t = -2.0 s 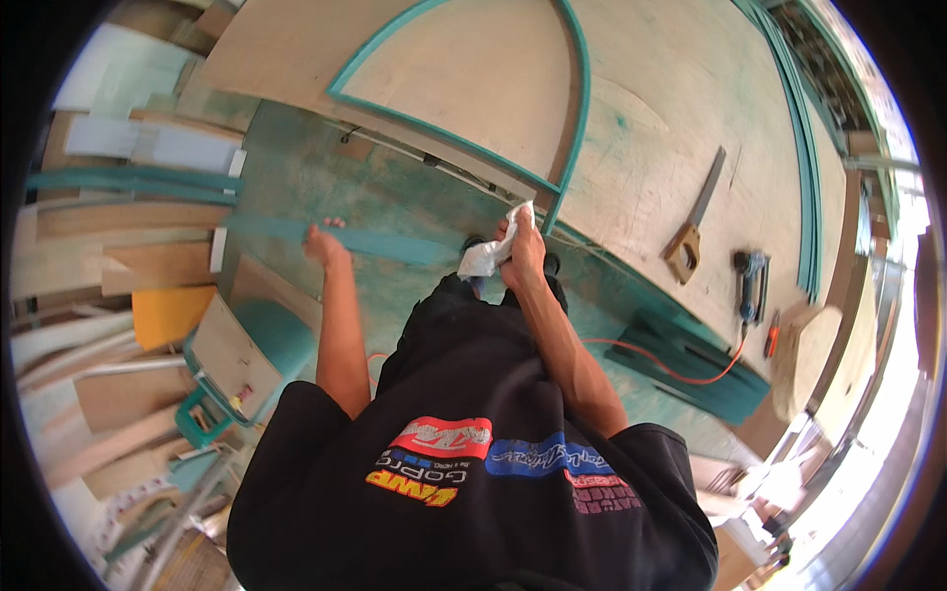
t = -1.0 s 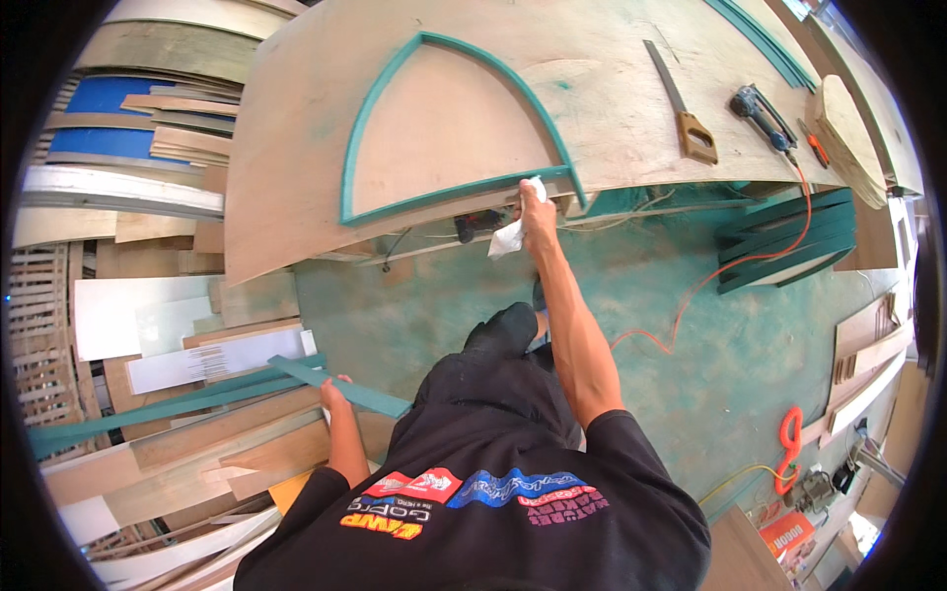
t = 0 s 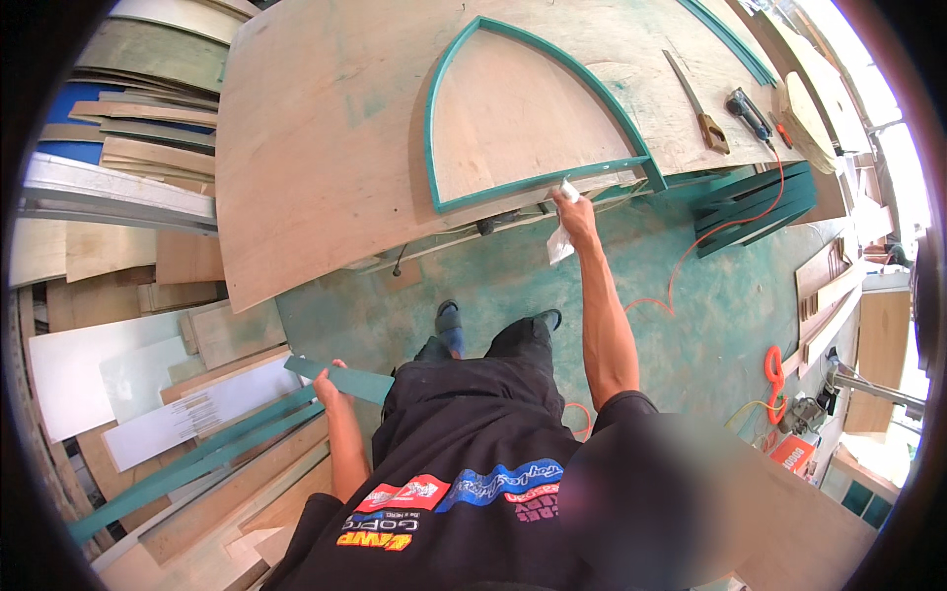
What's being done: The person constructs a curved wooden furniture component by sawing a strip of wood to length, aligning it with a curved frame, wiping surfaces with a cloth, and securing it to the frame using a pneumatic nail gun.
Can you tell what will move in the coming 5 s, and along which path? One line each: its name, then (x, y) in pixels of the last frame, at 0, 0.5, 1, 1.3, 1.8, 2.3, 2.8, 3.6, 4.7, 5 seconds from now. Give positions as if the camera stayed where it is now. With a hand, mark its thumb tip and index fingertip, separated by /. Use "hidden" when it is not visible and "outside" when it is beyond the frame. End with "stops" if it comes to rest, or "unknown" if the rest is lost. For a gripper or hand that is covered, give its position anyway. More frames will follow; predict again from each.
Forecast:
teal wooden strip: (346, 380) (336, 377) (332, 374) (330, 372) (352, 339) (410, 272) (459, 262) (511, 199) (523, 197) (545, 184)
white cloth: (562, 229) (523, 236) (484, 252) (464, 245) (531, 271) (719, 191) (684, 102) stops
left hand: (321, 368)/(325, 363) (316, 367)/(321, 363) (314, 365)/(320, 360) (311, 362)/(316, 357) (320, 341)/(330, 335) (373, 276)/(376, 275) (435, 262)/(439, 267) (514, 198)/(510, 212) (517, 191)/(509, 203) (581, 180)/(570, 166)
right hand: (550, 189)/(551, 200) (508, 201)/(514, 206) (467, 214)/(475, 219) (449, 222)/(459, 224) (519, 241)/(525, 246) (720, 183)/(723, 171) (675, 107)/(688, 99) (635, 184)/(633, 181) (631, 176)/(634, 175) (632, 176)/(633, 175)

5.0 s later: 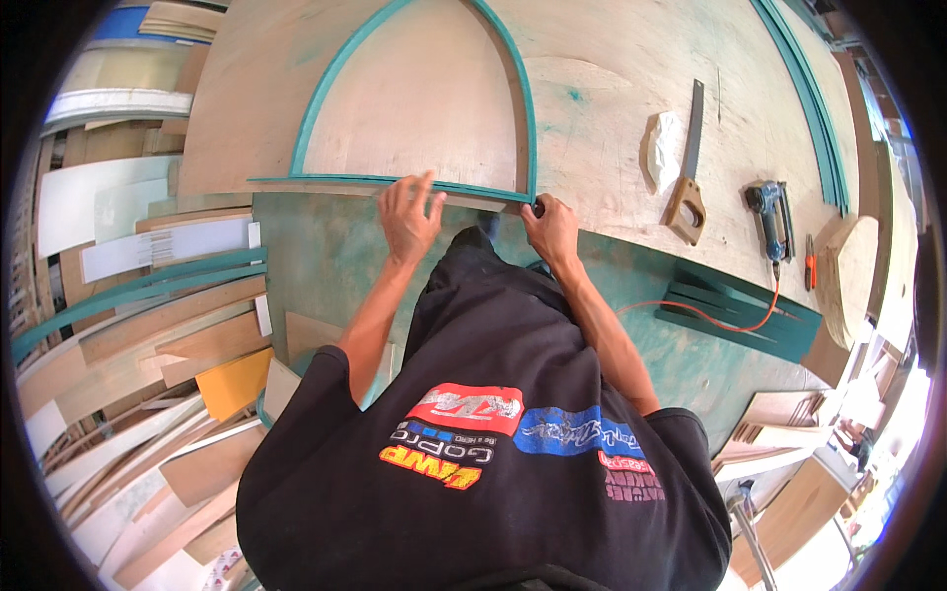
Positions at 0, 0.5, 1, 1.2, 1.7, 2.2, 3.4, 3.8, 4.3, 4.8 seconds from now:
teal wooden strip: (392, 182) (389, 194) (403, 208) (405, 206) (413, 219) (404, 215) (394, 211) stops
left hand: (437, 190)/(427, 172) (445, 197)/(450, 190) (445, 215)/(459, 205) (440, 216)/(457, 206) (448, 223)/(463, 213) (441, 223)/(461, 210) (461, 219)/(485, 211) stops
right hand: (525, 206)/(536, 205) (527, 215)/(537, 218) (526, 236)/(534, 238) (525, 236)/(534, 241) (603, 216)/(609, 222) (689, 223)/(673, 227) (538, 220)/(527, 218) (537, 216)/(527, 214) (541, 222)/(539, 219) (547, 222)/(542, 222)

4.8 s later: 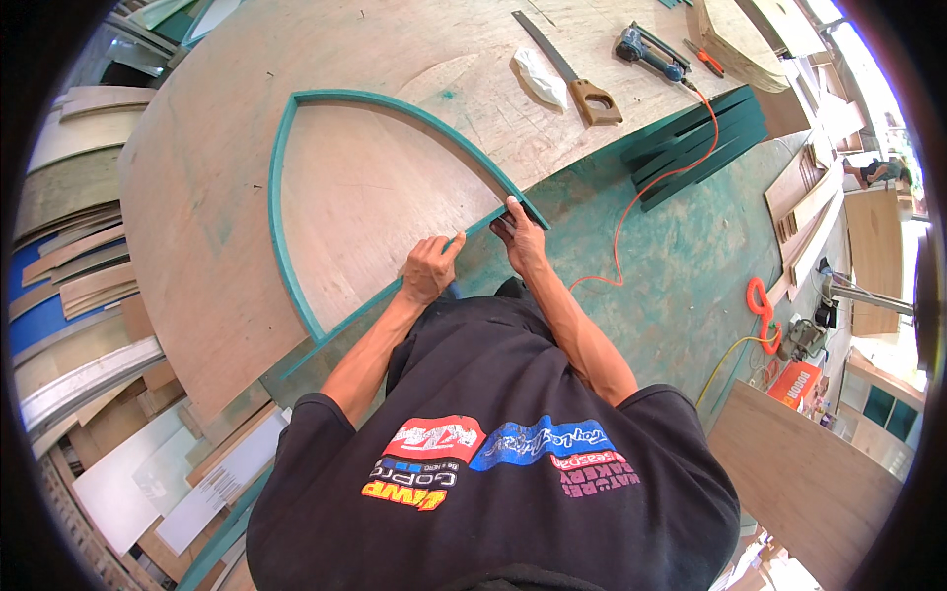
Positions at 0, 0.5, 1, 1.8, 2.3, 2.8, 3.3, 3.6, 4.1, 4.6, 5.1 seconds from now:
teal wooden strip: (395, 287) (395, 287) (394, 283) (409, 266) (410, 267) (420, 265) (446, 242) (457, 237) (449, 239) (422, 268) (412, 281)
left hand: (448, 250)/(461, 233) (450, 251)/(464, 233) (445, 251)/(460, 231) (441, 246)/(451, 230) (445, 246)/(454, 233) (446, 246)/(455, 236) (439, 246)/(441, 242) (437, 252)/(449, 246) (438, 247)/(442, 242) (445, 254)/(453, 247) (444, 260)/(454, 250)
right hand: (511, 199)/(508, 204) (513, 200)/(510, 204) (496, 208)/(486, 210) (466, 216)/(458, 220) (472, 229)/(456, 237) (556, 255)/(550, 259) (636, 174)/(629, 180) (638, 159)/(633, 165) (616, 206)/(611, 212) (655, 187)/(647, 190) (651, 90)/(667, 74)

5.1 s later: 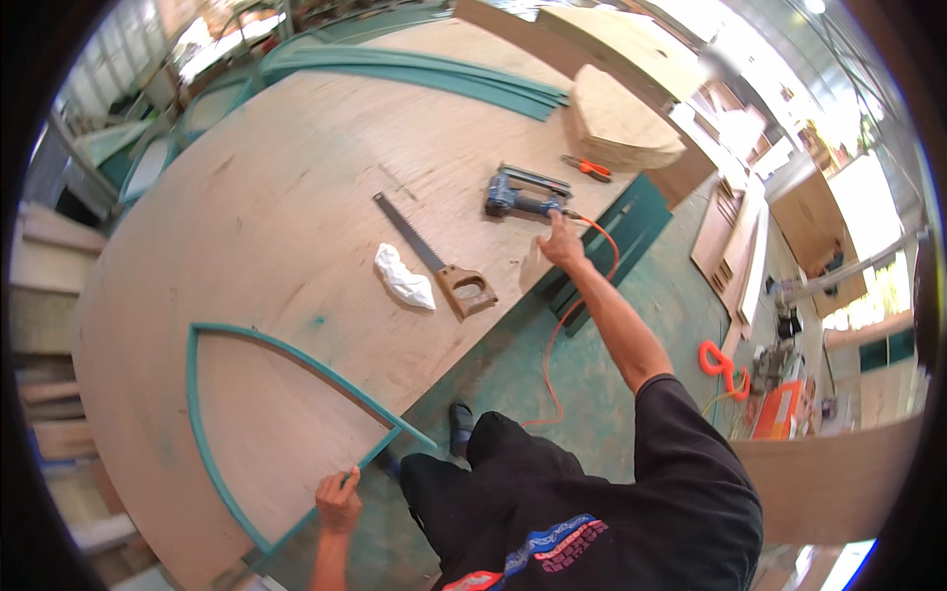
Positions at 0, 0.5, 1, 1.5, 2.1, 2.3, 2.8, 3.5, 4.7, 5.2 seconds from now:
teal wooden strip: (326, 502) (318, 499) (343, 457) (336, 453) (336, 436) (340, 437) (327, 473) (308, 477) stops
blue pneumatic nail gun: (525, 195) (535, 213) (566, 493) (526, 556) (471, 477) (457, 460) (447, 454) (441, 450) (441, 460) (414, 470)
left hand: (351, 479)/(357, 471) (344, 483)/(351, 471) (341, 456)/(346, 442) (337, 451)/(339, 439) (322, 448)/(322, 437) (324, 453)/(318, 440) (337, 460)/(333, 450) (338, 450)/(336, 437) stops
right hand: (538, 237)/(553, 210) (546, 225)/(548, 206) (556, 475)/(560, 474) (515, 560)/(523, 551) (474, 480)/(466, 461) (456, 462)/(446, 446) (438, 452)/(440, 443) (427, 439)/(429, 432) (430, 452)/(434, 442) (396, 469)/(404, 454)

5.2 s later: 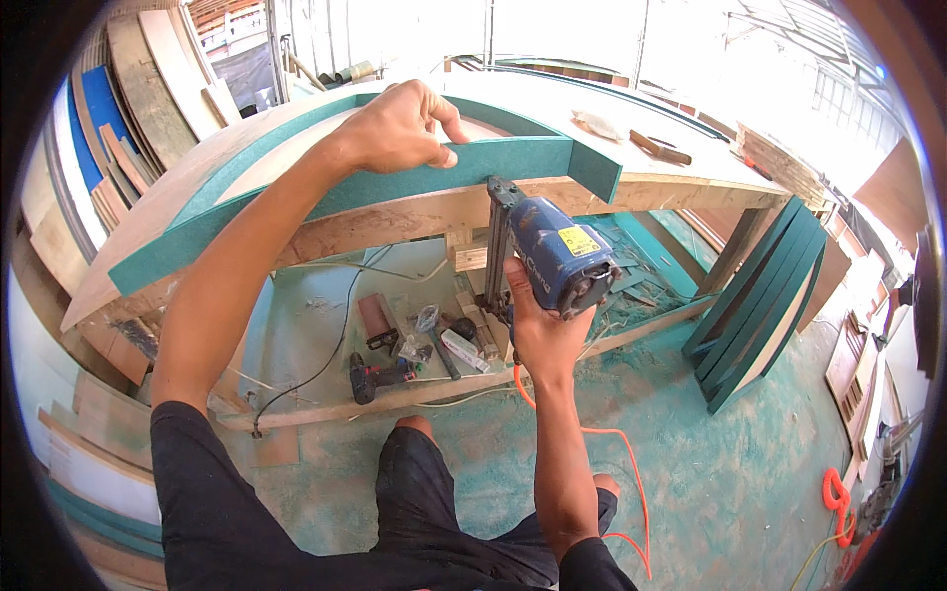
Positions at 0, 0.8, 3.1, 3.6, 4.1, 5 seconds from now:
teal wooden strip: (343, 192) (336, 196) hidden hidden hidden (319, 191)
blue pneumatic nail gun: (547, 256) (558, 312) (512, 447) (510, 449) (533, 400) (467, 278)
right hand: (507, 265)/(534, 249) (522, 319)/(535, 319) (496, 447)/(506, 440) (489, 449)/(498, 439) (514, 408)/(531, 391) (420, 291)/(447, 276)

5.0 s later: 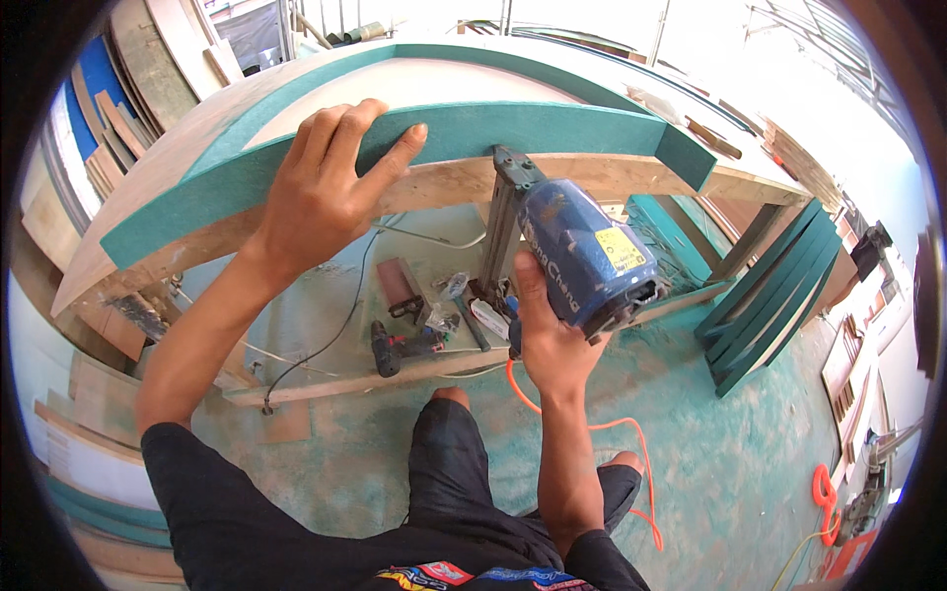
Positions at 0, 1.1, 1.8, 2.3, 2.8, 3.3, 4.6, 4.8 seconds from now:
teal wooden strip: (392, 137) (352, 147) (348, 149) (339, 143) (345, 148) (356, 135) (275, 171) (269, 173)
blue pneumatic nail gun: (570, 254) (516, 260) (504, 252) (496, 247) (533, 330) (525, 341) (427, 273) (430, 272)
left hand: (381, 168)/(417, 128) (331, 185)/(347, 145) (325, 182)/(342, 150) (310, 185)/(324, 154) (228, 214)/(237, 180) (227, 209)/(238, 169) (233, 206)/(227, 187) (227, 212)/(225, 194)
right hand: (517, 266)/(543, 250) (456, 291)/(485, 262) (442, 273)/(478, 249) (441, 280)/(476, 257) (499, 347)/(510, 342) (494, 372)/(496, 362) (390, 274)/(404, 270) (390, 273)/(402, 269)

